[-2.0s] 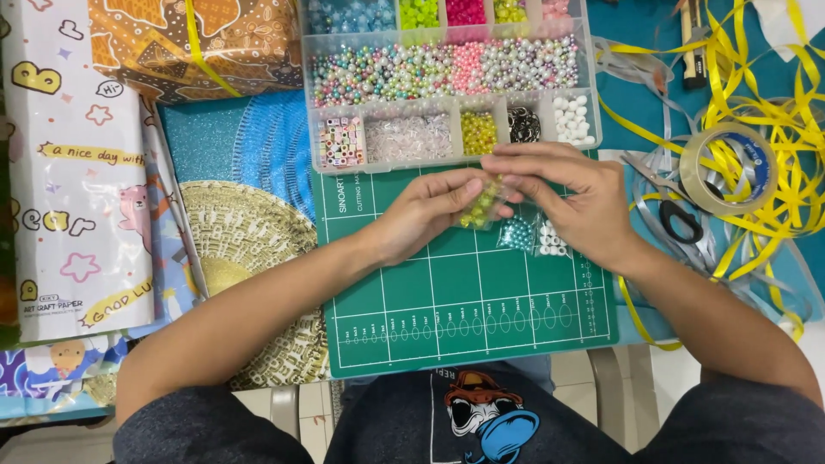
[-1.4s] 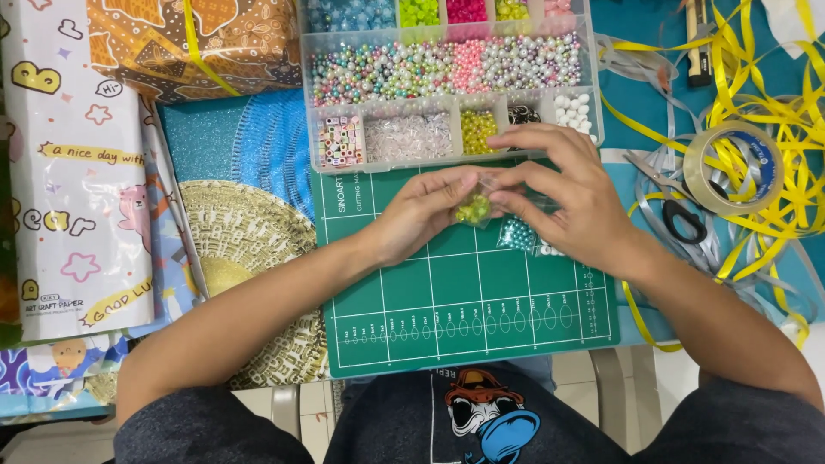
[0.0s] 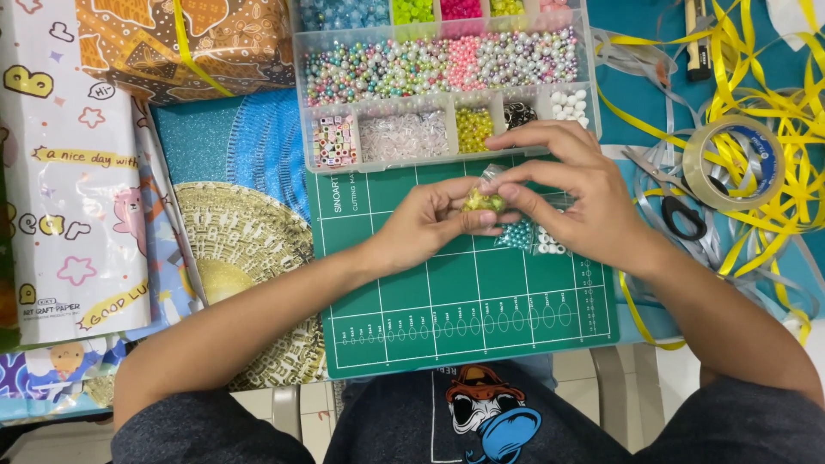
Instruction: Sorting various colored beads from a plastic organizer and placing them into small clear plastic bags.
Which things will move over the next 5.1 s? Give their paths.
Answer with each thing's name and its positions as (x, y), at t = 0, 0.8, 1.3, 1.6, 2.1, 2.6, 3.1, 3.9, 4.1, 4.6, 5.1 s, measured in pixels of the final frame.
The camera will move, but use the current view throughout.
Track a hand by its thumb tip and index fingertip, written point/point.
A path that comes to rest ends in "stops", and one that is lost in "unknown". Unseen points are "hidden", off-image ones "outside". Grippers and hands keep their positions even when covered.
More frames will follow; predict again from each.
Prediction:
small clear bag of lime green beads: (485, 200) (510, 198) (527, 228) stops
left hand: (491, 220)/(514, 190) (497, 230)/(506, 175) (485, 205)/(495, 171) (483, 205)/(497, 174) (477, 200)/(492, 171) (475, 185)/(498, 183) (485, 196)/(514, 192) (487, 214)/(515, 194) (485, 206)/(511, 186) (487, 206)/(515, 197) (485, 192)/(517, 188)
right hand: (503, 191)/(489, 185) (526, 181)/(525, 152) (553, 208)/(541, 182) (535, 127)/(530, 111) outside outside (493, 202)/(489, 192) (498, 208)/(506, 182) (494, 208)/(501, 184) (485, 210)/(492, 209) (491, 200)/(491, 202)

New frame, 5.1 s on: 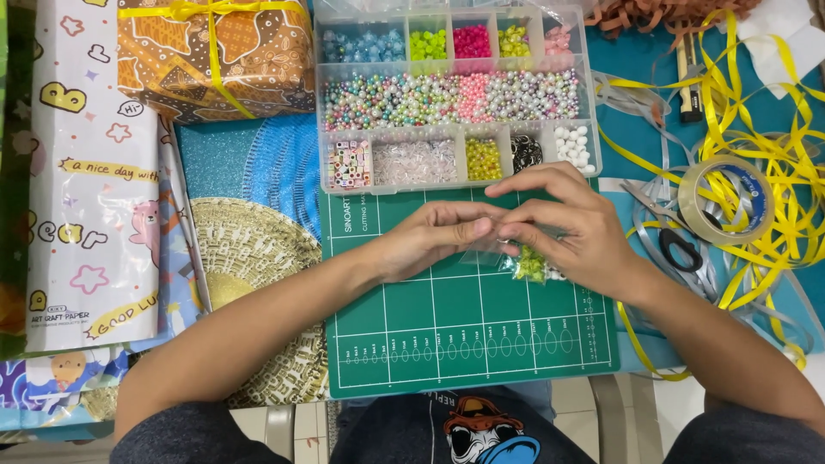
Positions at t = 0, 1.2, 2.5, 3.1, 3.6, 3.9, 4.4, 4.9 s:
small clear zip bag for pink beads: (489, 245) (486, 236) (482, 233) (482, 232) (485, 232) (485, 228) (493, 226) (492, 231)
pinch of hot pink beads: hidden hidden hidden hidden (460, 28) (466, 23) (512, 193) (504, 205)
right hand: (499, 229)/(499, 231) (506, 211)/(502, 213) (465, 37)/(468, 43) (472, 33)/(467, 37) (463, 14)/(463, 22) (471, 23)/(467, 24) (515, 192)/(511, 183) (513, 200)/(506, 193)

